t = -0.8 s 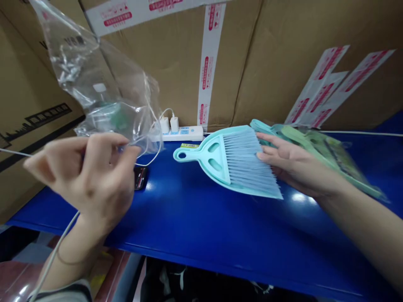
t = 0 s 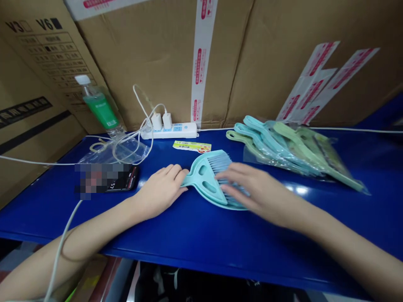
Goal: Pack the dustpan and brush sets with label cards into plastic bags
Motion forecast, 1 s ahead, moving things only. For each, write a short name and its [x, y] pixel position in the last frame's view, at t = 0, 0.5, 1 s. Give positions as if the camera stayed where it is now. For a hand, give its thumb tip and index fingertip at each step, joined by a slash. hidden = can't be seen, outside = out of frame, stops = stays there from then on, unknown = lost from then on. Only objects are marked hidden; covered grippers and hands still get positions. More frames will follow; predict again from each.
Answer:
light blue dustpan: [213, 181] [217, 185] [209, 167]
light blue hand brush: [213, 178] [222, 186] [230, 185]
left hand: [186, 187]/[188, 176] [191, 192]/[195, 185] [177, 168]/[183, 162]
right hand: [222, 183]/[215, 181] [212, 216]/[224, 210] [219, 206]/[240, 206]

